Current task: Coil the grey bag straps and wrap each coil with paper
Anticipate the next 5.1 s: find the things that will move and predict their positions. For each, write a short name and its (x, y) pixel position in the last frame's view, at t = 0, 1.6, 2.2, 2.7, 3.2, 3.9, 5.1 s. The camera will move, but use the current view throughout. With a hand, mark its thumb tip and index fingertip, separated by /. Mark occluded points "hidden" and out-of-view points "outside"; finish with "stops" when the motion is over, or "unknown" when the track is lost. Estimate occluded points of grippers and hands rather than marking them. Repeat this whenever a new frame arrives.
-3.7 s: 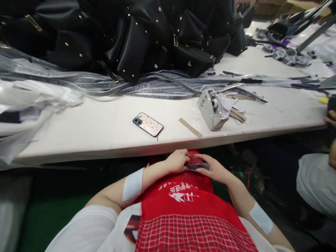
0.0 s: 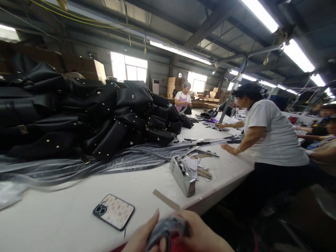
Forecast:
grey bag strap in plastic sleeve: (169, 227) (157, 212) outside outside outside outside outside
paper wrapping strip: hidden hidden hidden (165, 195) (159, 202) outside outside
left hand: (159, 218)/(167, 240) (147, 196)/(162, 211) outside outside outside outside outside
right hand: (177, 237)/(171, 223) (165, 219)/(160, 250) (161, 246)/outside (172, 199)/(172, 202) (168, 205)/(169, 209) outside (162, 248)/outside

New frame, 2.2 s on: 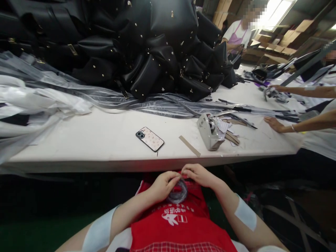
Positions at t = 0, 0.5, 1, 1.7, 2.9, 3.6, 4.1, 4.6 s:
grey bag strap in plastic sleeve: (177, 191) (174, 195) (174, 189) (173, 196) (176, 198) (174, 189) (184, 180) (185, 172)
paper wrapping strip: hidden (188, 142) (183, 145) (175, 183) (180, 183) (181, 183) (181, 180) (185, 173)
left hand: (180, 177)/(184, 180) (177, 183)/(181, 185) (175, 178)/(180, 183) (177, 178)/(181, 183) (179, 188)/(176, 184) (181, 179)/(181, 173) (182, 180)/(181, 174) (188, 173)/(185, 167)
right hand: (183, 170)/(182, 173) (195, 146)/(193, 148) (192, 149)/(191, 152) (176, 191)/(180, 191) (185, 172)/(180, 183) (187, 191)/(178, 178) (219, 131)/(217, 137) (219, 148)/(219, 153)

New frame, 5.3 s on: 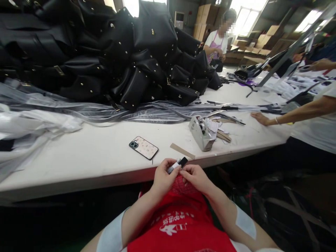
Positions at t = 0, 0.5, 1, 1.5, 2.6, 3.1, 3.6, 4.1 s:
grey bag strap in plastic sleeve: (177, 166) (173, 163) (175, 165) (184, 139) (223, 140) (224, 142) stops
grey bag strap in plastic sleeve: hidden hidden hidden hidden (136, 137) (187, 175) (196, 171) (169, 193)
paper wrapping strip: (176, 167) (175, 170) (174, 171) (183, 140) hidden hidden (220, 143) (220, 143)
right hand: (179, 172)/(180, 176) (173, 173)/(169, 173) (176, 177)/(171, 170) (183, 146)/(185, 145) (218, 138)/(224, 132) (213, 135)/(204, 140) (257, 166)/(259, 155) (183, 185)/(180, 178)

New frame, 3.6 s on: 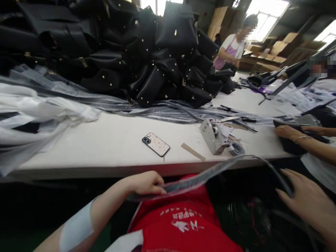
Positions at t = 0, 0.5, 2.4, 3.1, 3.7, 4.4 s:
grey bag strap in plastic sleeve: (210, 173) (181, 190) (184, 153) (197, 168) (176, 138) (193, 159)
left hand: (166, 194)/(159, 197) (177, 198)/(170, 213) unknown
right hand: (275, 175)/(276, 164) (194, 185)/(191, 178) (200, 180)/(195, 180) (205, 182)/(204, 184) (200, 172)/(200, 168) (208, 159)/(205, 161)

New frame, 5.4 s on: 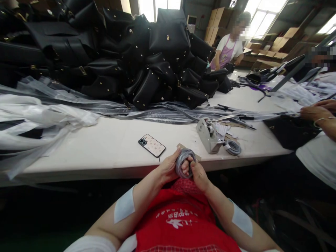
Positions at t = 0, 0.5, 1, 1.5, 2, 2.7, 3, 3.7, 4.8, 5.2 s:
grey bag strap in plastic sleeve: (185, 161) (180, 201) (177, 197) (173, 188) (179, 200) (177, 198) (177, 197) (182, 202) (176, 198) (182, 185)
paper wrapping strip: hidden hidden (185, 149) (185, 150) (189, 148) (180, 186) (182, 191) (186, 192) (180, 188) (182, 184)
left hand: (180, 147)/(190, 163) (183, 189)/(184, 191) (178, 186)/(179, 190) (180, 188)/(179, 189) (179, 187)/(181, 191) (176, 182)/(179, 188) (178, 181)/(180, 187) (187, 191)/(183, 196) (184, 193)/(182, 188) (185, 184)/(182, 179)
right hand: (193, 161)/(184, 167) (184, 182)/(184, 181) (192, 154)/(192, 156) (192, 155)/(191, 156) (195, 150)/(195, 153) (191, 179)/(191, 180) (185, 199)/(191, 203) (185, 178)/(187, 186) (186, 195)/(177, 187) (211, 159)/(207, 152)

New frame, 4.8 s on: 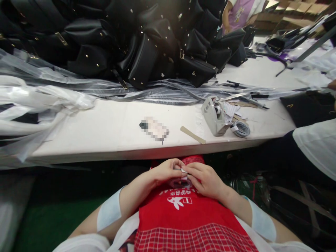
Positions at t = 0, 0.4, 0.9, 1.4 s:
grey bag strap in plastic sleeve: (180, 178) (186, 167) (189, 167) (194, 151)
paper wrapping strip: (183, 170) (186, 166) (187, 168) (193, 152)
piece of clear tape: hidden hidden (227, 123) (204, 147)
left hand: (188, 174)/(186, 170) (189, 167)/(185, 161) (190, 167)/(186, 163) (194, 156)/(191, 150)
right hand: (189, 176)/(181, 169) (217, 142)/(213, 134) (229, 123)/(225, 126) (208, 146)/(203, 151)

